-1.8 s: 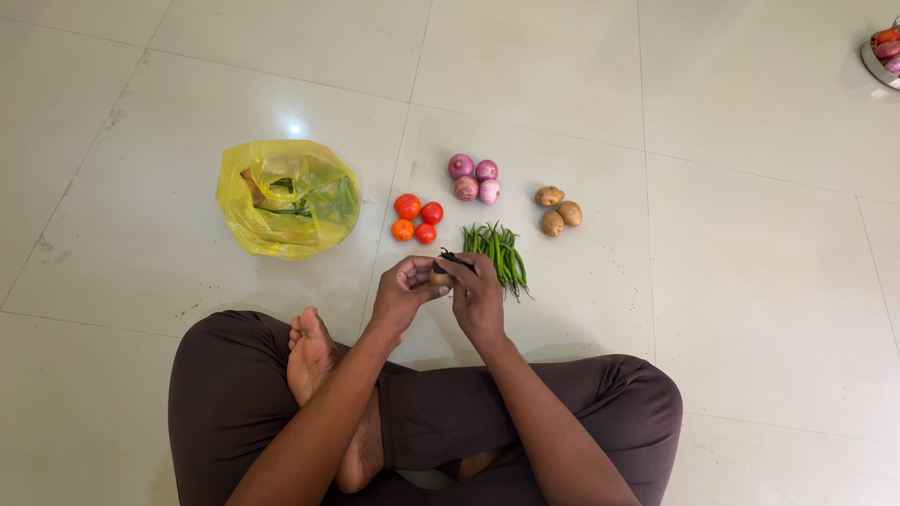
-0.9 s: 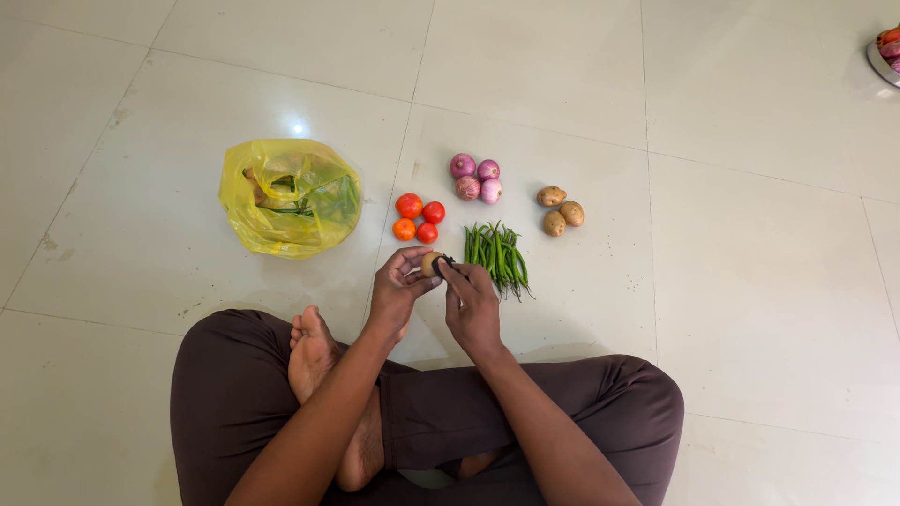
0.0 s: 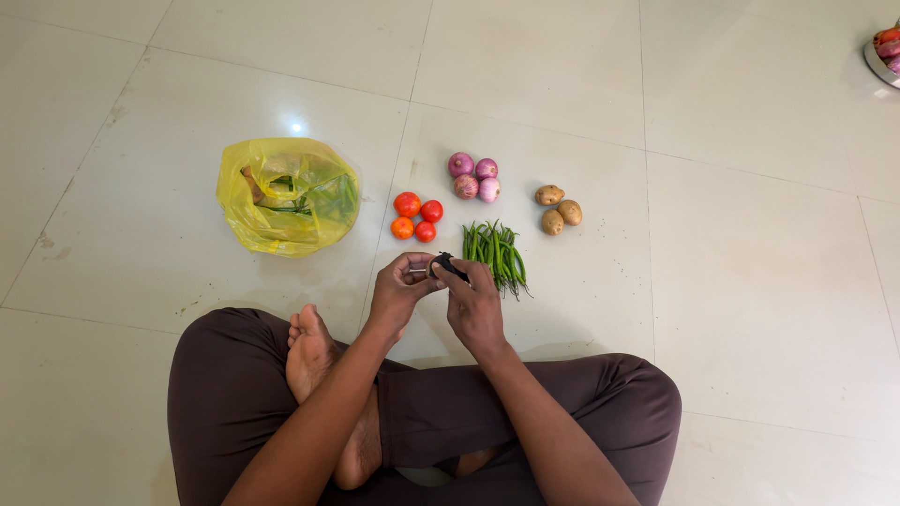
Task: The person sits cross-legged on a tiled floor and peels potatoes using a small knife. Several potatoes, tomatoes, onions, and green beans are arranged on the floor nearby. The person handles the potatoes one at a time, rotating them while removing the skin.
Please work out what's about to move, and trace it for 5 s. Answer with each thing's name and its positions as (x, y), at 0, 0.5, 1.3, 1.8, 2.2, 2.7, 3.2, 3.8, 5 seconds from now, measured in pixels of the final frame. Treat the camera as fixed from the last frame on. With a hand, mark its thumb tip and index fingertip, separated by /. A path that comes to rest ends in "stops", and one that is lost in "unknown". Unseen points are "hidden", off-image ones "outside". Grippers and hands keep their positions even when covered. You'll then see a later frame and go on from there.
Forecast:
left hand: (442, 282)/(435, 260) (446, 291)/(439, 257) (443, 283)/(439, 256) (444, 285)/(439, 255) (438, 276)/(440, 255) (430, 271)/(424, 255) (434, 272)/(433, 259) (441, 286)/(430, 249) (441, 289)/(417, 266)

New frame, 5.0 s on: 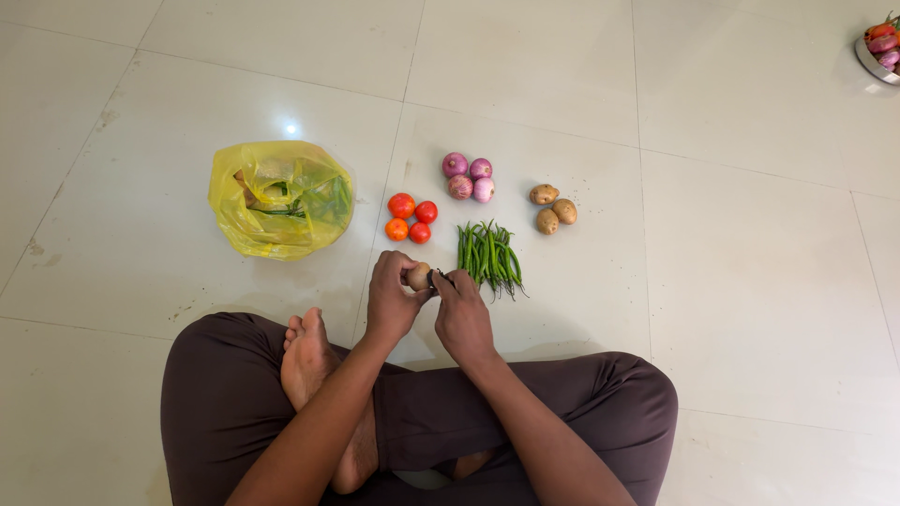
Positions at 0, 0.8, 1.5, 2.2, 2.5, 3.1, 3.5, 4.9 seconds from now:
small brown potato: (419, 277) (433, 280) (435, 280) (437, 277) (430, 273) (427, 273) (429, 272) (439, 276)
left hand: (436, 289)/(411, 267) (441, 298)/(429, 273) (436, 288)/(428, 266) (438, 287)/(434, 265) (431, 280)/(426, 262) (418, 271)/(418, 263) (422, 276)/(422, 263) (439, 296)/(434, 262)
right hand: (447, 297)/(437, 273) (455, 280)/(442, 260) (455, 277)/(439, 259) (455, 275)/(439, 256) (451, 281)/(440, 256) (448, 285)/(436, 260) (446, 286)/(435, 264) (459, 278)/(446, 256)

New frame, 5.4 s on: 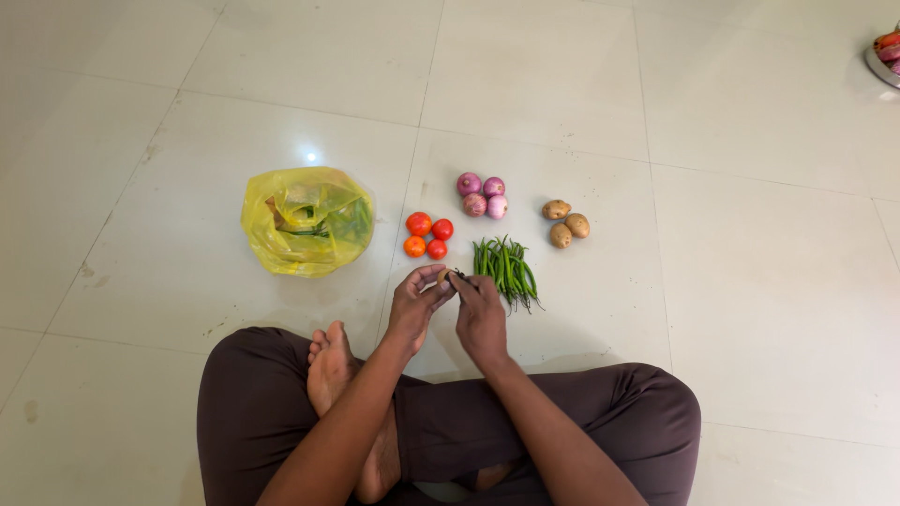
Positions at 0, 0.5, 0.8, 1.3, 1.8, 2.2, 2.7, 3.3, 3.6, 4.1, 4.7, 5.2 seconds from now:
left hand: (447, 285)/(444, 267) (444, 279)/(445, 267) (451, 294)/(448, 269) (447, 289)/(448, 272) (453, 289)/(451, 272) (451, 289)/(451, 268) (457, 292)/(453, 273) (454, 298)/(439, 266) (457, 306)/(443, 266) (456, 298)/(449, 265) (450, 287)/(450, 267) (441, 284)/(440, 270)

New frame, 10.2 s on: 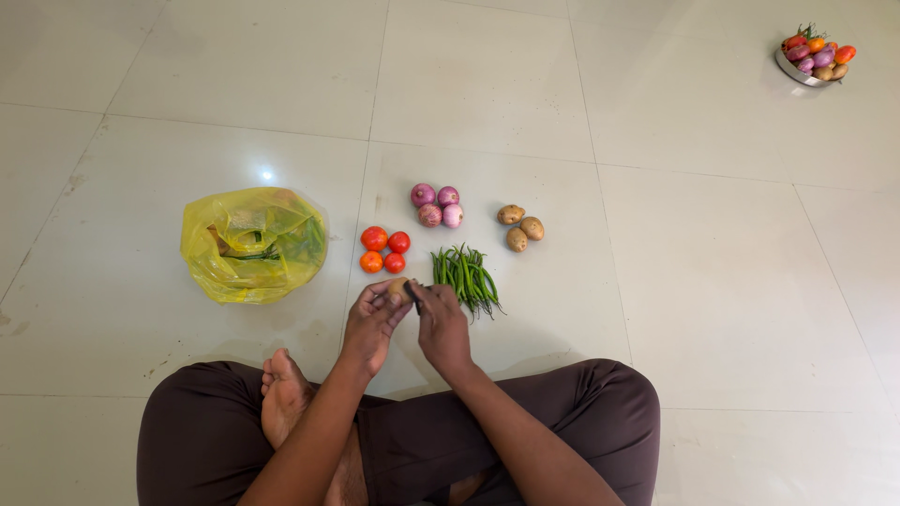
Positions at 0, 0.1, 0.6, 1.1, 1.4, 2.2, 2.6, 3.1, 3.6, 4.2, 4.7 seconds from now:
small brown potato: (399, 291) (397, 290) (415, 302) (404, 294) (417, 301) (408, 294) (402, 291) (406, 297) (408, 290) (398, 288) (400, 287)
left hand: (396, 295)/(394, 282) (392, 294)/(390, 284) (414, 306)/(411, 293) (403, 297)/(401, 286) (415, 310)/(414, 288) (407, 298)/(405, 280) (403, 297)/(398, 278) (410, 304)/(410, 274) (403, 302)/(407, 274) (397, 300)/(394, 273) (398, 289)/(397, 270)

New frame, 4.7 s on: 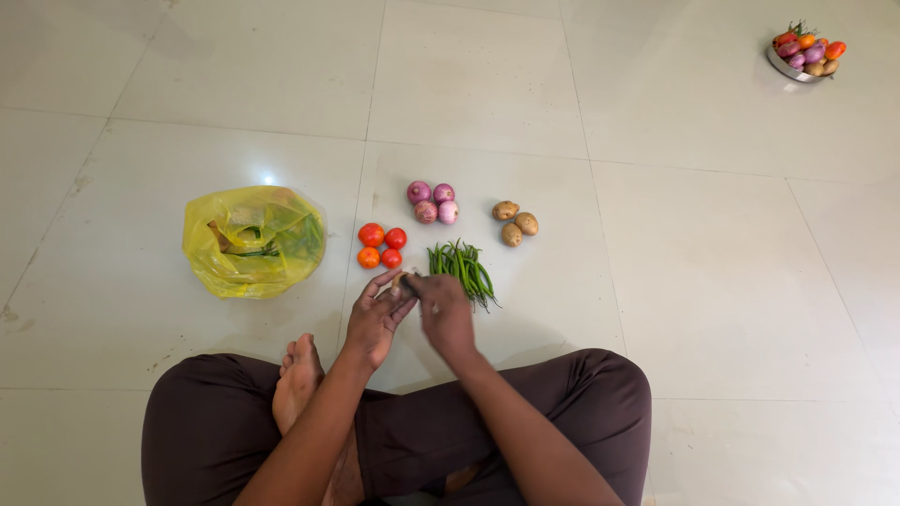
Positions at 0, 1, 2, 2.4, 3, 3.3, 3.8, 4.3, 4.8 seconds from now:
left hand: (400, 289)/(399, 270) (410, 308)/(406, 285) (394, 285)/(400, 264) (403, 299)/(404, 272) (396, 300)/(397, 273) (396, 297)/(390, 281) (404, 304)/(398, 281) (403, 302)/(398, 282) (393, 290)/(386, 283)
right hand: (426, 296)/(415, 276) (420, 311)/(400, 294) (432, 294)/(423, 273) (433, 292)/(419, 274) (423, 297)/(410, 274) stops

